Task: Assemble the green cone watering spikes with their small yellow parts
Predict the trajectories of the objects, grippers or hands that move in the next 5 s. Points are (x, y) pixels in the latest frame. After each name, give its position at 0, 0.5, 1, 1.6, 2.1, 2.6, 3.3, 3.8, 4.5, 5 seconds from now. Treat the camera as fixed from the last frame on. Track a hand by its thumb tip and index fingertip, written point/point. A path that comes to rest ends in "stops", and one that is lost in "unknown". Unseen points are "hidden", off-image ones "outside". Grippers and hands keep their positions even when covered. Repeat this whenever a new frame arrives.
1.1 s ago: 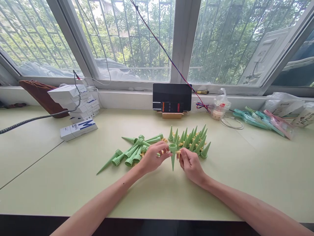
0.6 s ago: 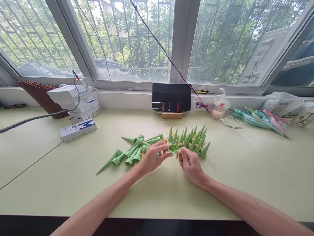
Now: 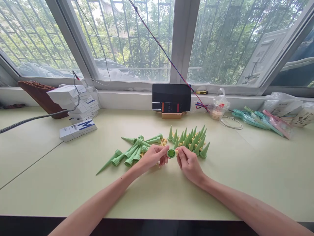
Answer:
left hand: (170, 146)/(168, 161) (172, 149)/(167, 163) (173, 157)/(166, 163) (174, 161)/(165, 163) (173, 161)/(166, 163) (173, 161)/(168, 160) (168, 157)/(166, 158) (166, 157)/(166, 160) (169, 156)/(169, 155) (167, 154)/(170, 153)
right hand: (179, 150)/(176, 156) (177, 150)/(175, 157) (176, 151)/(178, 161) (176, 151)/(181, 161) stops

